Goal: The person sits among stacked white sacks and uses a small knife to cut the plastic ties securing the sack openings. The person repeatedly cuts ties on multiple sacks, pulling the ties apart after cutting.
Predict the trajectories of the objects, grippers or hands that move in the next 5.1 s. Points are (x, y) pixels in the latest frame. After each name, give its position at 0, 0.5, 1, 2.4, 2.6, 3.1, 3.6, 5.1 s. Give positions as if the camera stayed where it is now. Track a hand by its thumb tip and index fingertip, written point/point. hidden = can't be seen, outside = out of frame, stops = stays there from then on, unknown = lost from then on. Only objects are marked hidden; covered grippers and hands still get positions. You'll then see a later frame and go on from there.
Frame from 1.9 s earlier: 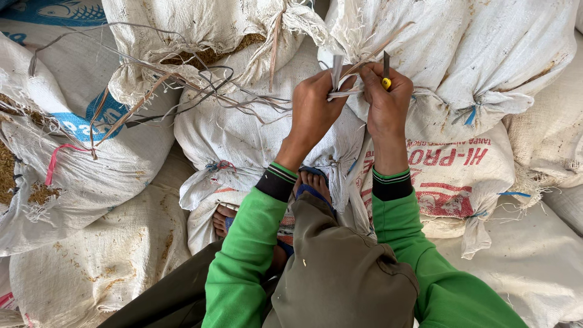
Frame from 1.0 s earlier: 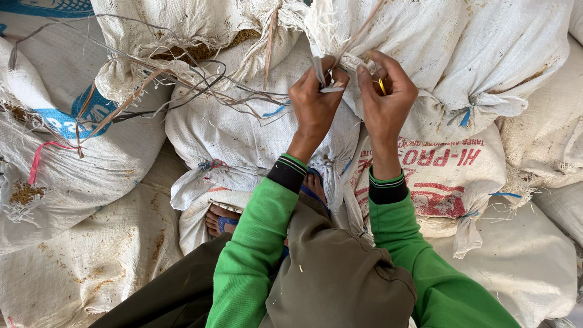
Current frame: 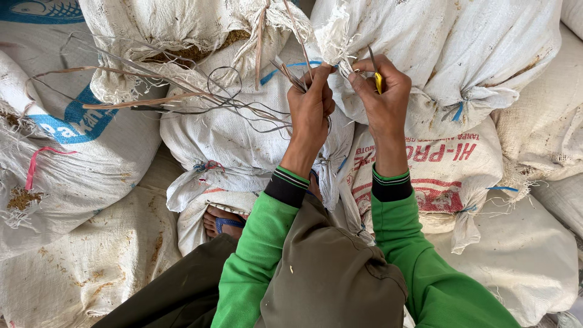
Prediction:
small yellow-handled knife: (378, 79) (373, 50) (375, 46) (376, 68) (379, 65) (393, 50) (357, 96) (383, 70)
bundle of cut plastic ties: (223, 100) (220, 98) (226, 100) (223, 96) (226, 99) (217, 98) (195, 93) (188, 89)
white woven sack of grain: (437, 41) (440, 43) (440, 45) (436, 41) (438, 42) (439, 40) (433, 39) (425, 12)
blue plastic tie: (290, 67) (292, 59) (297, 56) (337, 22) (320, 28) (341, 67) (298, 39) hidden
left hand: (326, 67)/(334, 73) (338, 71)/(337, 66) (330, 82)/(334, 65) (341, 67)/(344, 49) (347, 71)/(343, 58) (318, 103)/(318, 99) (287, 72)/(259, 50) (281, 84)/(284, 77)
right hand: (350, 71)/(354, 65) (346, 44)/(351, 43) (353, 40)/(357, 42) (356, 61)/(357, 55) (359, 61)/(361, 56) (374, 43)/(375, 40) (330, 98)/(336, 92) (366, 80)/(361, 81)

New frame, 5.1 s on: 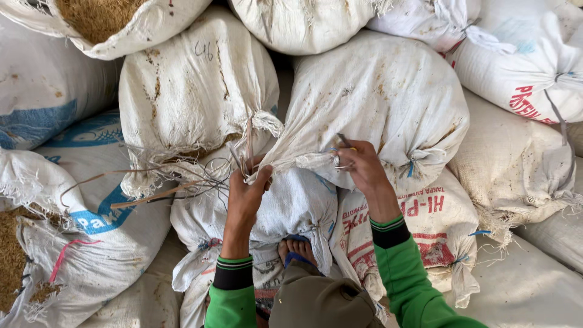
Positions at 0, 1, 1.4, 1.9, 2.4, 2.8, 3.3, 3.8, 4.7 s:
small yellow-handled knife: (351, 148) (364, 167) (350, 164) (352, 167) (397, 185) (438, 200) (358, 177) (413, 218) (457, 199)
bundle of cut plastic ties: (196, 179) (224, 176) (210, 181) (218, 190) (199, 181) (223, 187) (217, 190) (215, 190) (226, 192)
white woven sack of grain: (373, 105) (375, 108) (371, 110) (373, 111) (371, 117) (369, 122) (366, 121) (374, 123) (371, 122)
blue plastic tie: hidden hidden (322, 187) (375, 201) (468, 224) (411, 197) (411, 197) (397, 199) (379, 177)
left hand: (270, 168)/(273, 162) (321, 160)/(316, 148) (315, 172)/(303, 167) (315, 220)/(314, 205) (295, 190)/(289, 191) (303, 229)/(309, 221) (305, 239)/(306, 234) (312, 226)/(308, 214) (323, 217)/(323, 216)
right hand: (340, 156)/(336, 157) (352, 160)/(350, 152) (335, 164)/(339, 158) (338, 171)/(341, 167) (532, 239)/(522, 240) (420, 189)/(420, 184) (353, 174)/(358, 174) (399, 211)/(399, 211) (456, 200)/(437, 184)

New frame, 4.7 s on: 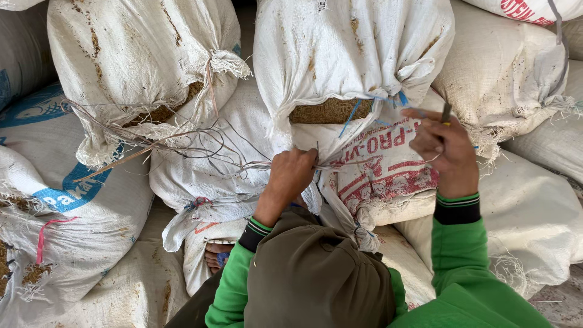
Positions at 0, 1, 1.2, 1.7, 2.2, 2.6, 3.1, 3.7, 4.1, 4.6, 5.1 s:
small yellow-handled knife: (445, 120) (392, 107) (423, 78) (399, 105) (392, 99) (416, 131) (461, 112) (532, 82) (464, 123) (382, 172) (395, 92)
bundle of cut plastic ties: (205, 150) (209, 151) (208, 151) (209, 151) (205, 152) (205, 151) (205, 153) (213, 150) (208, 148) (221, 164) (217, 158)
white woven sack of grain: (348, 47) (343, 57) (340, 58) (340, 61) (342, 57) (346, 58) (346, 60) (338, 66) (335, 59) (340, 62) (335, 52)
blue plastic tie: (351, 117) (351, 117) (351, 117) (351, 117) (351, 117) (378, 134) (400, 119) (460, 87) (545, 139) (357, 160) (350, 163)
blue plastic tie: (402, 97) hidden hidden (406, 71) (409, 75) (425, 100) (425, 100) (425, 100) (425, 100) (425, 100) (386, 103)
left hand: (310, 161)/(310, 160) (304, 174)/(314, 172) (308, 182)/(311, 184) (308, 171)/(317, 161) (304, 171)/(317, 155) (298, 169)/(313, 151) (301, 168)/(311, 152) (307, 174)/(305, 180) (300, 168)/(303, 170) (338, 149)/(344, 158) (309, 170)/(304, 170)
right hand: (444, 122)/(424, 109) (376, 99)/(381, 103) (401, 77)/(402, 78) (380, 97)/(390, 89) (383, 85)/(383, 93) (402, 120)/(403, 120) (408, 118)/(407, 116) (560, 60)/(531, 61) outside (363, 176)/(370, 155) (386, 85)/(389, 78)

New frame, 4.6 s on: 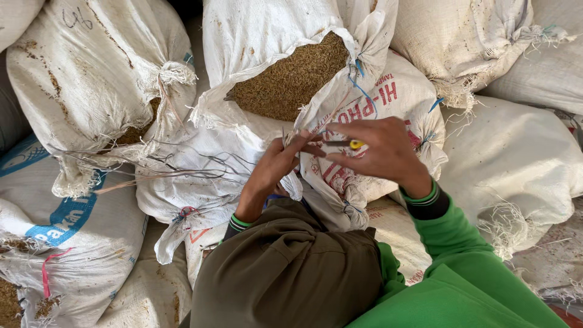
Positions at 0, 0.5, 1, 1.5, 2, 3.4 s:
small yellow-handled knife: (353, 144) (358, 62) (371, 48) (531, 62) hidden (414, 85)
bundle of cut plastic ties: (196, 171) (189, 166) (184, 166) (186, 165) (186, 167) (208, 163)
white woven sack of grain: (287, 46) (290, 38) (291, 38) (303, 32) (285, 31) (295, 33)
blue plastic tie: (358, 69) (347, 75) (347, 67) (429, 50) (384, 20) (347, 52)
left hand: (306, 132)/(318, 140) (283, 159)/(279, 159) (280, 144)/(279, 141) (265, 131)/(264, 127) (269, 123)/(274, 119) (303, 76)/(309, 80)
right hand: (335, 152)/(336, 130) (348, 58)/(349, 50) (362, 44)/(362, 41) (526, 47)/(522, 60) (417, 8)/(420, 24) (403, 68)/(403, 61)

